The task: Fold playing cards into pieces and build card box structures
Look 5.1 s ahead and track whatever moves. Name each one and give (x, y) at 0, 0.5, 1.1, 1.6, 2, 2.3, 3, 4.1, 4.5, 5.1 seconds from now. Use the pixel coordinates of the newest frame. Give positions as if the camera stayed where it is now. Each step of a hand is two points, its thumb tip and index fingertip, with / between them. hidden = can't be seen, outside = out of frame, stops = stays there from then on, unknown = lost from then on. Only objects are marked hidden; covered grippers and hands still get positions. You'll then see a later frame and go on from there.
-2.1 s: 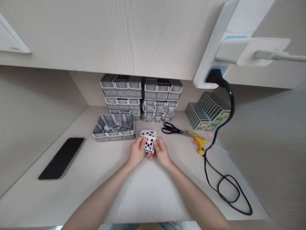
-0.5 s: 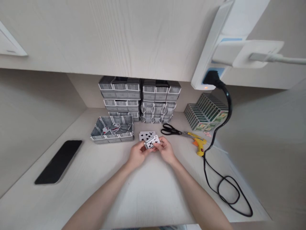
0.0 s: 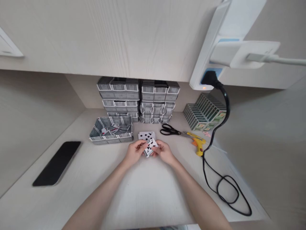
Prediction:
folded playing card piece: (151, 147) (148, 146) (145, 148) (145, 149) (146, 149) (146, 150) (147, 152) (147, 157) (147, 154) (146, 154)
left hand: (148, 145)/(148, 145) (144, 143)/(144, 141) (140, 144)/(140, 144) (140, 144)/(141, 145) (141, 144)/(142, 144) (142, 145)/(143, 144) (143, 146)/(143, 146) (146, 147)/(147, 150) (147, 145)/(147, 144) (149, 145)/(149, 146)
right hand: (152, 147)/(153, 147) (151, 145)/(150, 147) (149, 147)/(146, 144) (150, 146)/(146, 144) (150, 146)/(147, 143) (150, 146)/(149, 144) (150, 147)/(150, 147) (149, 147)/(143, 157) (150, 146)/(143, 151) (148, 149)/(143, 148)

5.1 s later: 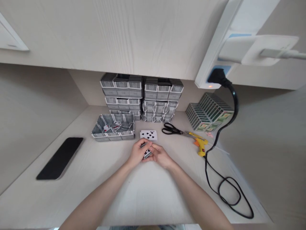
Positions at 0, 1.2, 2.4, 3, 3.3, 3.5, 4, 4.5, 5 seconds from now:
folded playing card piece: (147, 153) (149, 153) (148, 154) (150, 145) (149, 144) (149, 147) (150, 148) (155, 142) (152, 145)
left hand: (151, 144)/(151, 145) (151, 146)/(151, 147) (148, 142)/(151, 147) (145, 142)/(146, 137) (145, 142)/(146, 135) (145, 141)/(146, 137) (146, 143)/(150, 140) (144, 140)/(142, 139) (154, 152)/(151, 150)
right hand: (150, 148)/(144, 146) (149, 148)/(144, 149) (148, 148)/(148, 153) (150, 146)/(150, 145) (152, 146)/(149, 140) (153, 146)/(149, 143) (153, 146)/(148, 144) (160, 139)/(153, 141) (155, 143)/(151, 140)

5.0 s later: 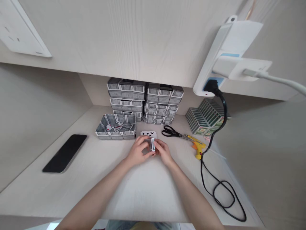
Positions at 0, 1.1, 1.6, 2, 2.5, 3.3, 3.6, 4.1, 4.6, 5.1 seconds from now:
left hand: (153, 152)/(150, 150) (148, 154)/(147, 154) (151, 153)/(150, 152) (150, 154)/(149, 153) (150, 155)/(149, 155) (155, 156)/(152, 155) (155, 157)/(151, 155) (151, 143)/(152, 150) (151, 147)/(146, 142) (150, 148)/(151, 136)
right hand: (155, 143)/(151, 141) (153, 146)/(151, 141) (153, 145)/(152, 140) (152, 146)/(153, 140) (153, 146)/(153, 142) (154, 146)/(154, 140) (154, 148)/(154, 139) (150, 150)/(154, 137) (152, 147)/(158, 136) (157, 142)/(157, 139)

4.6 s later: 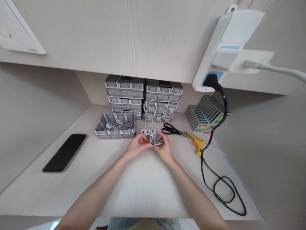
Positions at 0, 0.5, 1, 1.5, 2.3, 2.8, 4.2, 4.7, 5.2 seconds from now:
folded playing card piece: (155, 140) (152, 140) (151, 139) (151, 139) (152, 140) (152, 139) (151, 142) (150, 150) (150, 147)
left hand: (151, 145)/(146, 140) (149, 146)/(150, 134) (147, 145)/(150, 134) (148, 145)/(150, 134) (149, 146)/(152, 135) (147, 145)/(151, 135) (148, 142)/(147, 135) (149, 142)/(148, 144) (150, 143)/(149, 143)
right hand: (152, 145)/(157, 133) (157, 139)/(157, 136) (155, 141)/(155, 141) (156, 141)/(154, 141) (157, 140)/(155, 144) (152, 145)/(152, 142) (154, 143)/(155, 144) (153, 144)/(156, 149) (152, 143)/(150, 147)

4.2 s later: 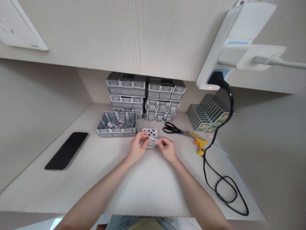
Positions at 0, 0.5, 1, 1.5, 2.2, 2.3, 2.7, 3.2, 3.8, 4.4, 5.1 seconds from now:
folded playing card piece: (153, 141) (152, 149) (151, 146) (152, 147) (153, 146) (152, 146) (151, 146) (152, 146) (154, 140) stops
left hand: (150, 140)/(148, 134) (150, 141)/(150, 142) (151, 142)/(151, 142) (152, 144)/(151, 144) (153, 144)/(152, 146) (153, 143)/(152, 146) (150, 140)/(150, 146) (150, 139)/(150, 144) (152, 142)/(151, 149) (154, 142)/(153, 148) (151, 138)/(151, 145)
right hand: (156, 142)/(156, 143) (155, 143)/(158, 148) (154, 142)/(151, 146) (155, 141)/(153, 150) (156, 139)/(153, 147) (156, 139)/(153, 147) (156, 141)/(151, 153) (155, 141)/(152, 148) (158, 138)/(156, 139) (162, 137)/(157, 147) (161, 139)/(161, 143)

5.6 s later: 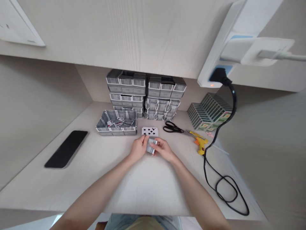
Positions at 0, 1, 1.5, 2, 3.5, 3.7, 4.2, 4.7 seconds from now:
folded playing card piece: (152, 146) (151, 124) stops
eight of spades card: (150, 132) (150, 132) (150, 132) (149, 134) (145, 126) (149, 132) (153, 137) (152, 137)
ace playing card: hidden hidden hidden hidden (151, 135) (153, 137) (156, 139) (157, 135)
left hand: (149, 137)/(148, 143) (142, 135)/(145, 136) (145, 141)/(149, 133) (144, 141)/(149, 137) (140, 134)/(140, 131) (141, 135)/(143, 132) (145, 140)/(153, 138) (151, 139)/(149, 144)
right hand: (151, 146)/(151, 144) (158, 137)/(157, 133) (158, 138)/(157, 137) (160, 135)/(160, 133) (158, 139)/(156, 135) (162, 137)/(158, 134) (159, 137)/(161, 129) (158, 138)/(161, 135)

